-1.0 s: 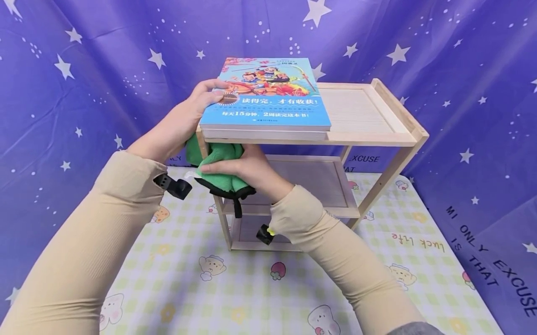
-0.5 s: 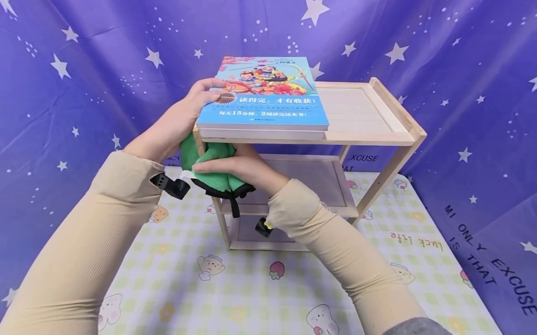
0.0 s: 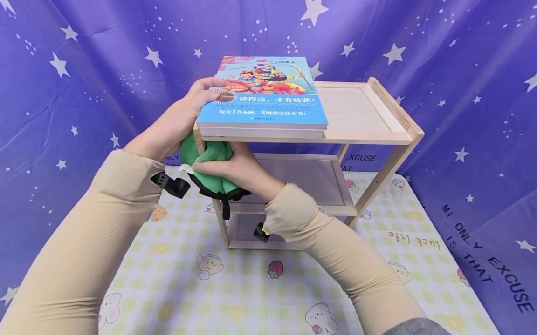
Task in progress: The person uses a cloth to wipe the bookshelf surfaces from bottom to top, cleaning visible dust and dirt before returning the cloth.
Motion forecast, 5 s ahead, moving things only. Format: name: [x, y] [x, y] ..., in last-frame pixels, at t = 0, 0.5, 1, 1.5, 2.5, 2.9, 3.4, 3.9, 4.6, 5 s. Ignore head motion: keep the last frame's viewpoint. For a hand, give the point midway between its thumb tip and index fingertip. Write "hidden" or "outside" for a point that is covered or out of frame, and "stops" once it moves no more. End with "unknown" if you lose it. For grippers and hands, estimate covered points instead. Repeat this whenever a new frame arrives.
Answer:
green cloth with black trim: [212, 168] [212, 170] [215, 172] [215, 175] [217, 187] [218, 189] [219, 189] [218, 189] [216, 177] [215, 168]
right hand: [207, 142] [207, 144] [210, 150] [211, 161] [213, 177] [214, 179] [214, 181] [214, 178] [210, 160] [212, 139]

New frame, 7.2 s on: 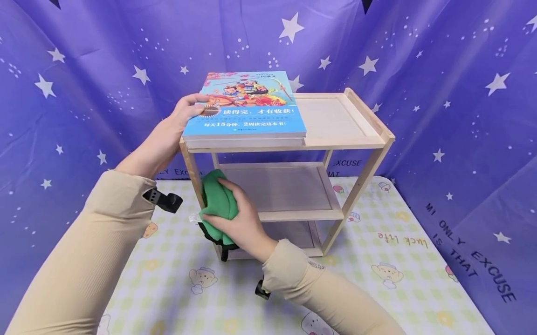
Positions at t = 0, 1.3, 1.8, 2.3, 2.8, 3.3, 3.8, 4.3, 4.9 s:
green cloth with black trim: [218, 207] [334, 171] [364, 89] [321, 104] [321, 113] [312, 103] [308, 98] [309, 97] [313, 100]
right hand: [217, 197] [343, 157] [368, 75] [316, 86] [315, 100] [307, 92] [305, 88] [306, 87] [314, 95]

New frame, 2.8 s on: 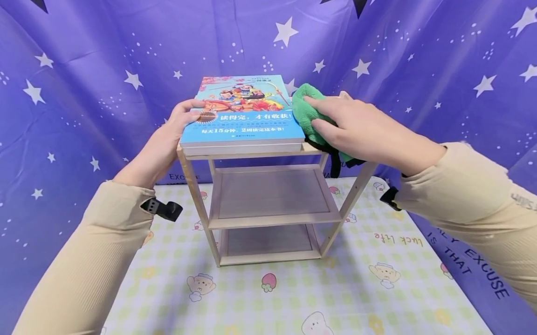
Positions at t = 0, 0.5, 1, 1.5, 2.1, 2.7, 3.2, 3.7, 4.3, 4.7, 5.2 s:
green cloth with black trim: [319, 117] [309, 107] [305, 102] [305, 101] [310, 104] [314, 111] [320, 122] [322, 127] [319, 121] [317, 118] [313, 112]
right hand: [313, 105] [303, 96] [301, 92] [302, 91] [311, 100] [319, 106] [326, 120] [325, 130] [320, 121] [317, 116] [314, 108]

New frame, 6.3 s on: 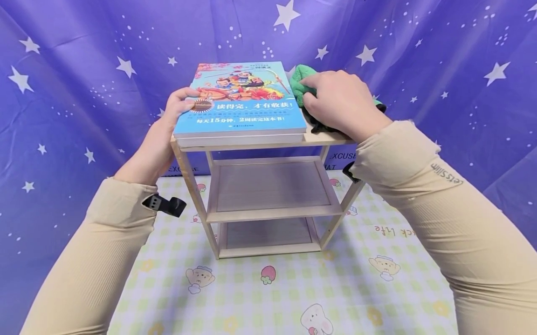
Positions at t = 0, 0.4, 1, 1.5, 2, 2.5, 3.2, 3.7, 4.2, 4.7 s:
green cloth with black trim: [309, 91] [309, 90] [308, 89] [309, 90] [310, 94] [313, 96] [319, 101] [325, 108] stops
right hand: [310, 84] [312, 90] [311, 86] [312, 84] [316, 92] [318, 90] [328, 91] [331, 97] [331, 107] [328, 111]

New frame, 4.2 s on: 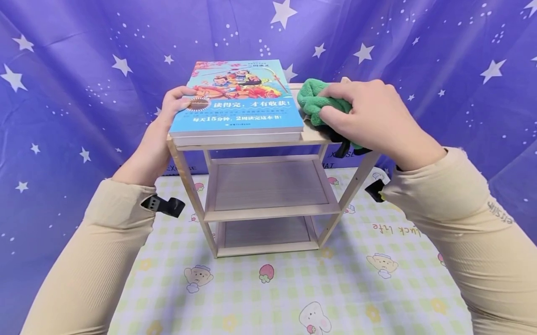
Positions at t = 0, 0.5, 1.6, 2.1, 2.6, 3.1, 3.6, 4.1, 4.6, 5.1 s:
green cloth with black trim: [323, 106] [323, 108] [324, 109] [332, 117] [342, 128] [336, 154] [319, 186] [305, 208] [296, 229] [286, 255]
right hand: [329, 105] [326, 109] [331, 113] [338, 119] [349, 130] [347, 160] [331, 202] [317, 223] [306, 244] [293, 268]

